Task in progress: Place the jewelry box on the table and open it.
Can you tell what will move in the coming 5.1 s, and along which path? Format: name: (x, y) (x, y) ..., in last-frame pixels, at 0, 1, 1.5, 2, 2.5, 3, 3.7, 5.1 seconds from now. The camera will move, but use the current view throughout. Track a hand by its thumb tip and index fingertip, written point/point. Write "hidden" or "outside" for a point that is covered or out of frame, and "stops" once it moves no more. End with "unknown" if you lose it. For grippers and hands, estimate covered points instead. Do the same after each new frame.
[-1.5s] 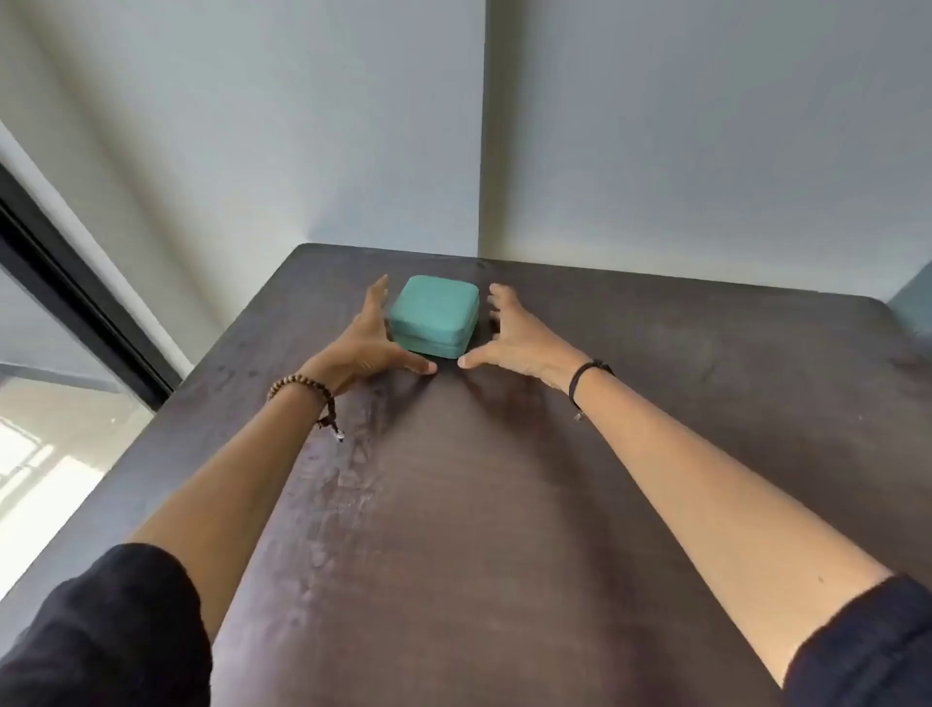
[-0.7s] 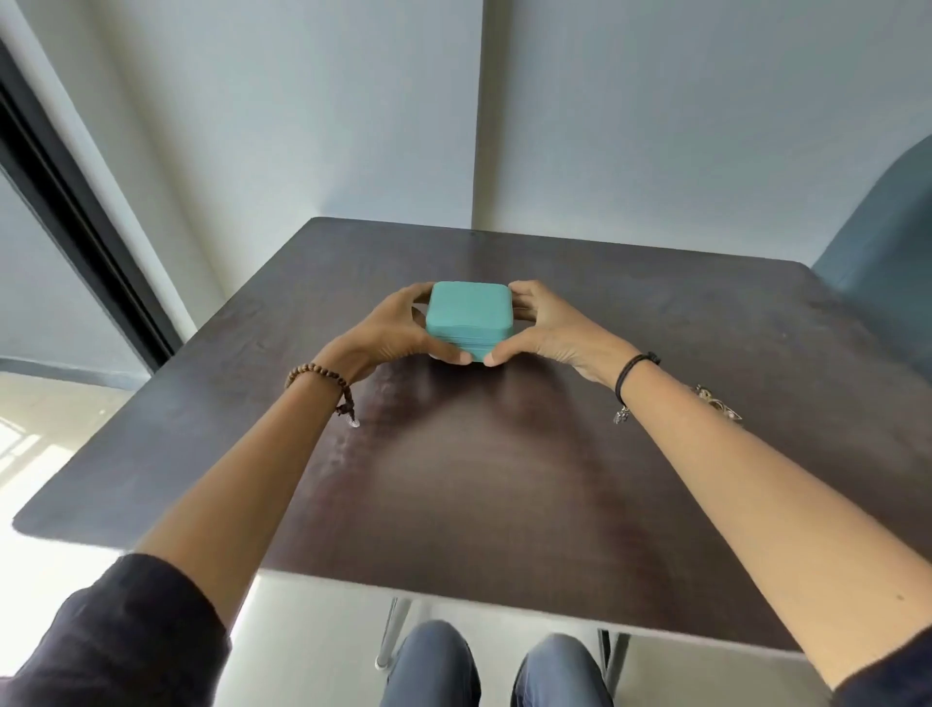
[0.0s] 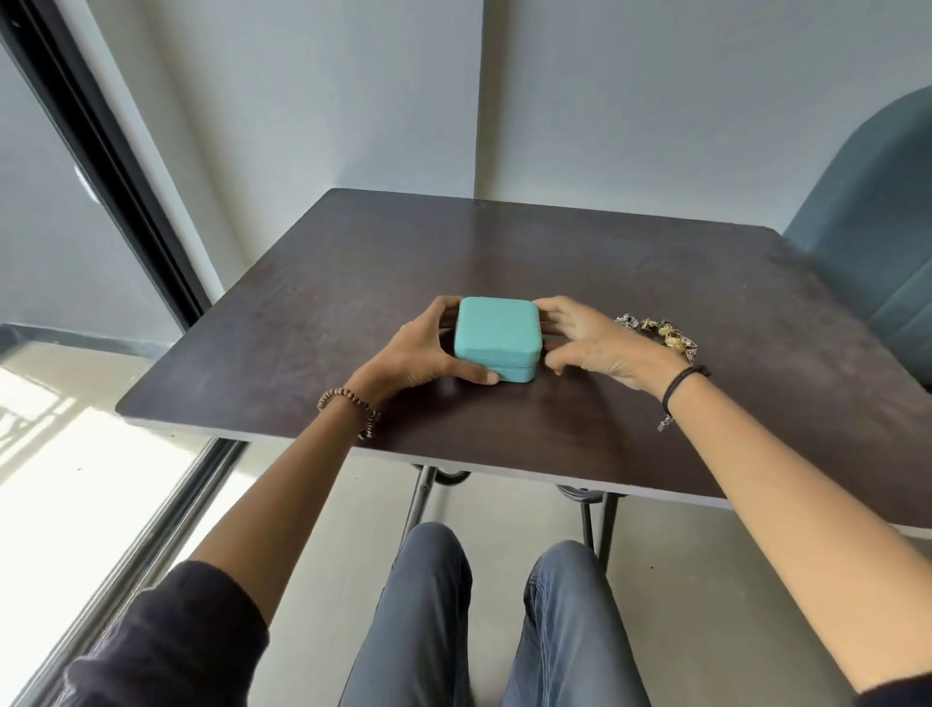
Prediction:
teal jewelry box: (498, 337) (497, 338) (492, 334) (487, 328) (470, 323) (483, 337) (486, 329) (363, 308)
left hand: (496, 383)/(474, 312) (493, 381)/(476, 309) (496, 375)/(468, 305) (499, 369)/(475, 300) (488, 366)/(442, 283) (483, 369)/(432, 276) (484, 374)/(434, 282) (374, 373)/(313, 256)
right hand: (555, 373)/(529, 318) (545, 312)/(532, 319) (554, 359)/(552, 375) (519, 356)/(519, 362) (497, 347)/(488, 343) (431, 314)/(426, 284) (456, 285)/(480, 275) (385, 236)/(394, 278)

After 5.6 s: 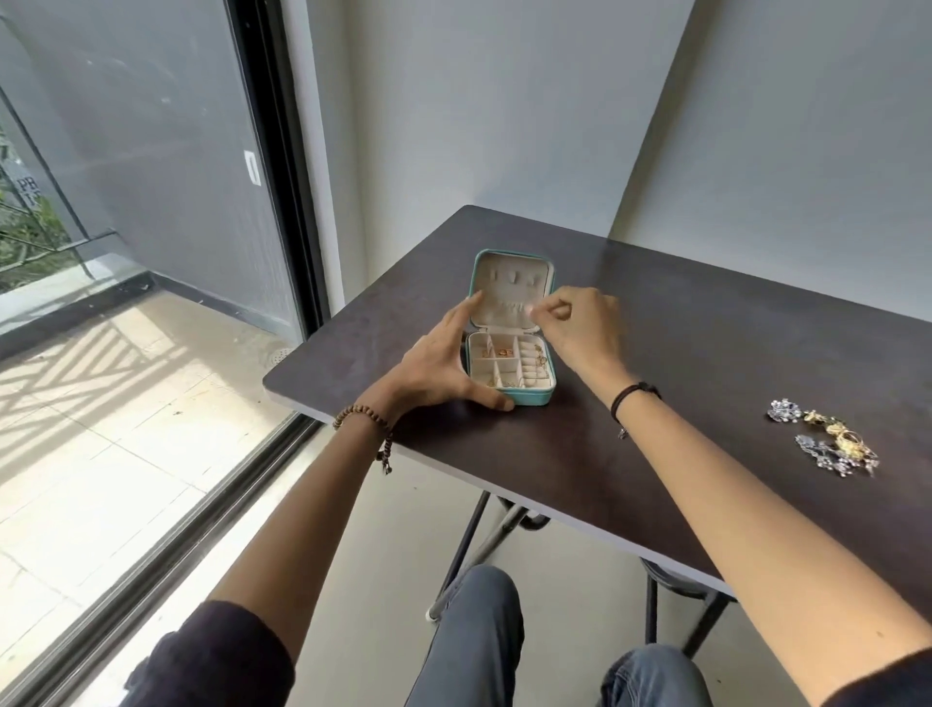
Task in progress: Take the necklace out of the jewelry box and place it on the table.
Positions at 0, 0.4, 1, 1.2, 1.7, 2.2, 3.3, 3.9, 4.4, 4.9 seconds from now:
thin necklace with dark pendant: hidden (523, 313) (530, 299) (532, 301) (577, 322) (660, 349) (675, 408) (675, 413) (676, 393) (688, 416)
left hand: (519, 407)/(483, 298) (515, 405)/(483, 296) (512, 402)/(482, 296) (516, 406)/(490, 304) (538, 356)/(512, 307) (655, 377)/(646, 368) (690, 345)/(688, 352) (701, 330)/(699, 320) (691, 329)/(690, 327) (672, 327)/(673, 326)
right hand: (530, 306)/(536, 317) (529, 313)/(528, 327) (540, 271)/(539, 279) (546, 269)/(543, 278) (602, 269)/(596, 276) (690, 304)/(679, 312) (763, 322)/(751, 342) (774, 328)/(760, 350) (722, 359)/(718, 370) (698, 383)/(691, 388)

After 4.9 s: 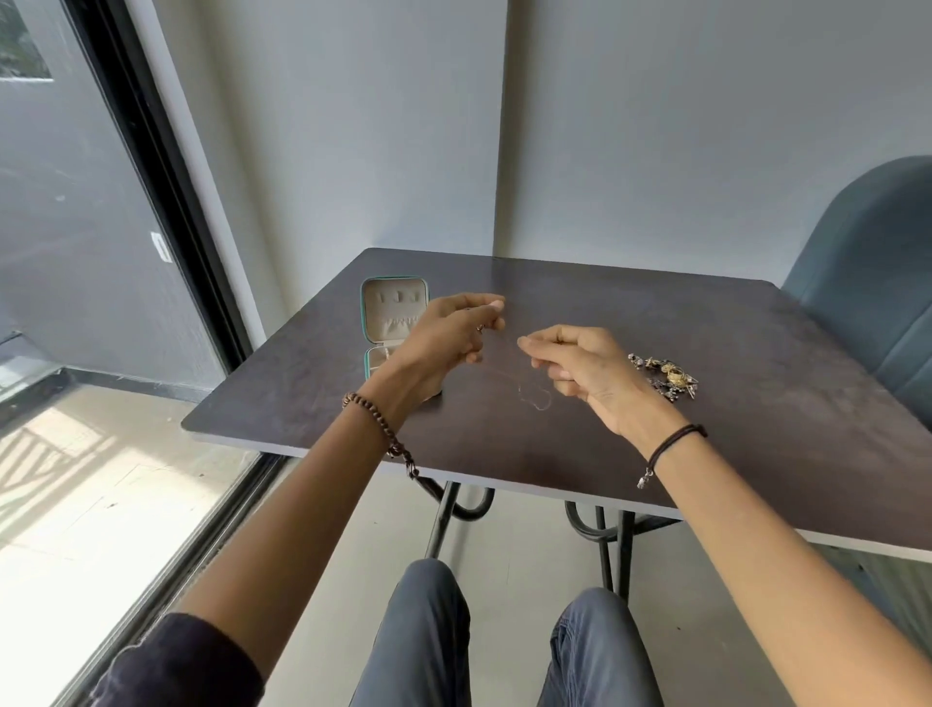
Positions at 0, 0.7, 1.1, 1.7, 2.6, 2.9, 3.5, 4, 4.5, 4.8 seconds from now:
thin necklace with dark pendant: (524, 372) (514, 378) (530, 377) (534, 378) (581, 362) (567, 361) (548, 343) (549, 340) (559, 318) (597, 317)
left hand: (496, 306)/(502, 307) (465, 310)/(469, 303) (474, 333)/(480, 327) (476, 339)/(482, 324) (580, 427)/(580, 420) (571, 403)/(565, 384) (553, 383)/(540, 358) (544, 373)/(529, 369) (524, 374)/(520, 377) (532, 390)/(545, 393)
right hand: (522, 344)/(522, 349) (548, 373)/(550, 368) (547, 336)/(551, 335) (542, 361)/(551, 362) (577, 264)/(569, 296) (565, 291)/(557, 315) (541, 305)/(543, 317) (543, 299)/(544, 308) (560, 250)/(560, 265) (575, 228)/(573, 245)

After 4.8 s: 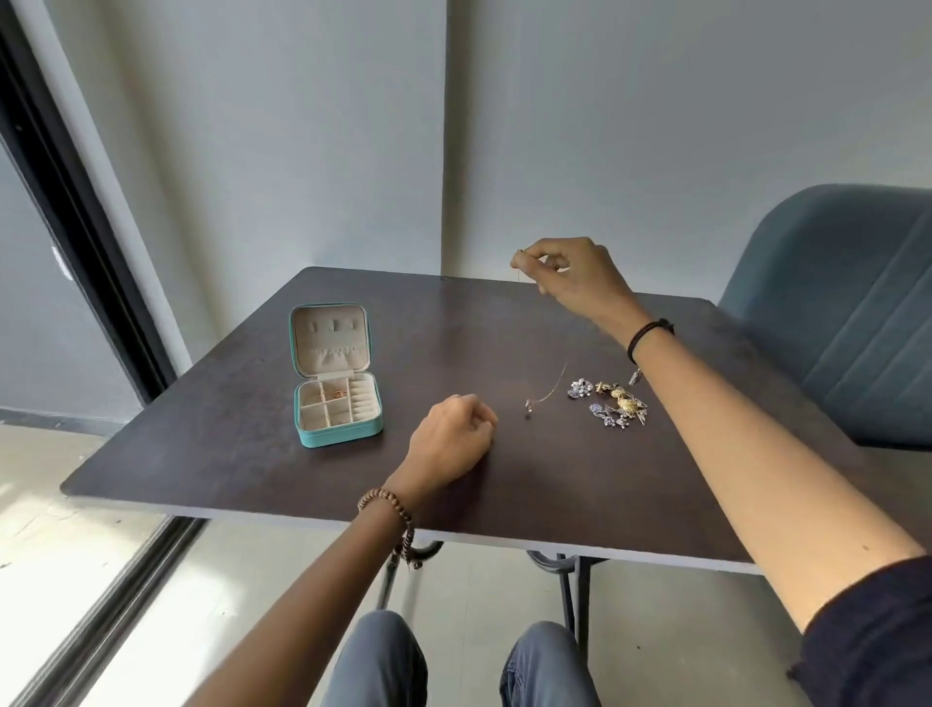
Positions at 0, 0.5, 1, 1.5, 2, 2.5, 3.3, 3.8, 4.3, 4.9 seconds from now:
thin necklace with dark pendant: (545, 350) (546, 347) (552, 385) (528, 399) (517, 398) stops
rose-gold pendant necklace: (336, 394) (336, 394) (336, 394) (336, 394) (336, 394) (336, 394) (329, 392) (325, 391) (354, 369) (447, 376)
left hand: (480, 426)/(495, 428) (545, 372)/(500, 342) (535, 435)/(542, 448) (515, 433)/(514, 409) (492, 416)/(497, 415) (463, 396)/(465, 399) (290, 404)/(294, 390) (295, 398)/(297, 396) (319, 378)/(335, 366) (436, 383)/(436, 389)
right hand: (520, 254)/(518, 271) (529, 247)/(525, 263) (538, 299)/(536, 315) (507, 342)/(513, 356) (494, 349)/(496, 350) (468, 350)/(467, 348) (316, 388)/(332, 400) (320, 382)/(334, 395) (348, 337)/(355, 357) (426, 344)/(434, 365)

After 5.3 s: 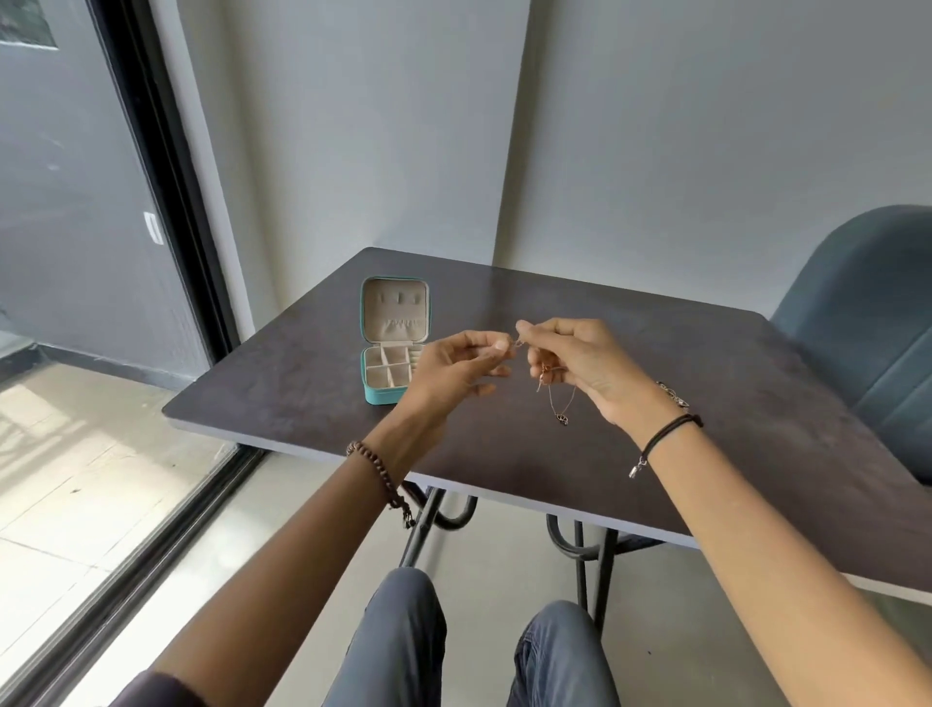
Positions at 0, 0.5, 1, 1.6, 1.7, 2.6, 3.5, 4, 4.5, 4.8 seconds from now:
rose-gold pendant necklace: (534, 364) (530, 357) (521, 374) (524, 377) (515, 371) (529, 374) (502, 368) (488, 390) stops
left hand: (506, 344)/(507, 343) (504, 306)/(504, 308) (507, 301)/(509, 300) (487, 310)/(490, 315) (490, 319)/(493, 321) (536, 307)/(530, 316) (537, 278)/(530, 253) (419, 315)/(429, 311) (367, 347)/(370, 335) (368, 351)/(371, 340)
right hand: (519, 326)/(519, 344) (536, 346)/(524, 349) (536, 378)/(527, 363) (540, 328)/(537, 343) (541, 322)/(535, 331) (550, 332)/(545, 347) (513, 305)/(512, 285) (486, 337)/(488, 334) (482, 337)/(487, 333) (492, 335)/(494, 333)

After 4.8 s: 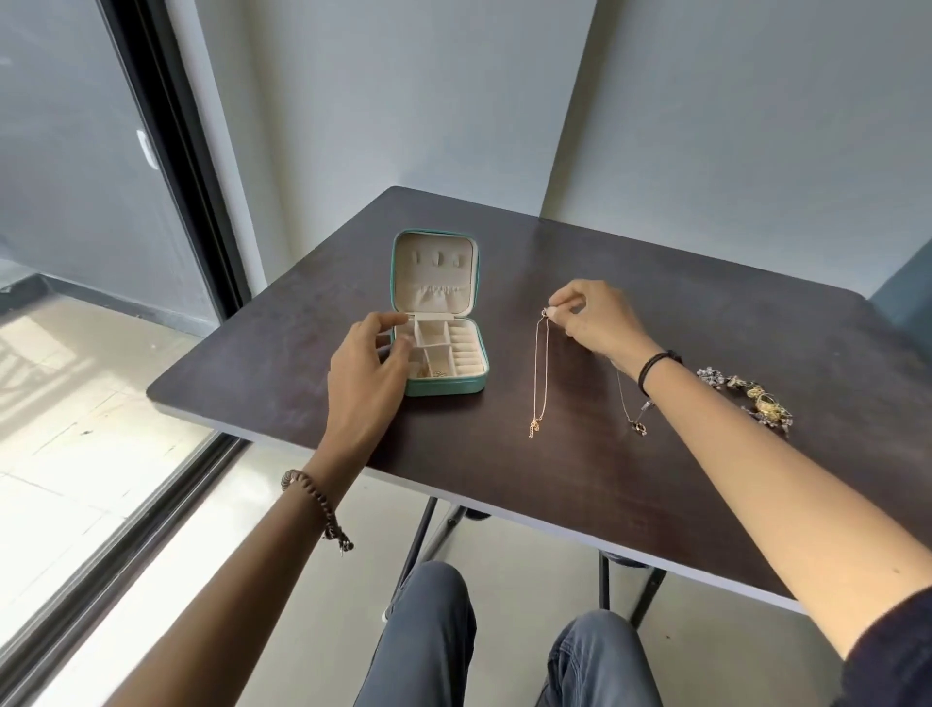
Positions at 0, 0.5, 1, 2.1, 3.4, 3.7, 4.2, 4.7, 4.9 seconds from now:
gold necklace with round pendant: hidden hidden (405, 358) (525, 346) (621, 355) (604, 376) (562, 357) (527, 367) (510, 371)
left hand: (403, 330)/(406, 315) (396, 335)/(403, 324) (381, 339)/(393, 330) (514, 330)/(529, 353) (613, 319)/(614, 331) (588, 338)/(591, 345) (541, 331)/(555, 368) (507, 415)/(502, 405) (496, 411)/(486, 378)
right hand: (551, 312)/(552, 308) (449, 339)/(453, 341) (416, 359)/(417, 371) (519, 292)/(514, 317) (674, 349)/(660, 355) (640, 358)/(642, 348) (612, 280)/(603, 283) (523, 284)/(524, 284) (506, 287)/(506, 287)

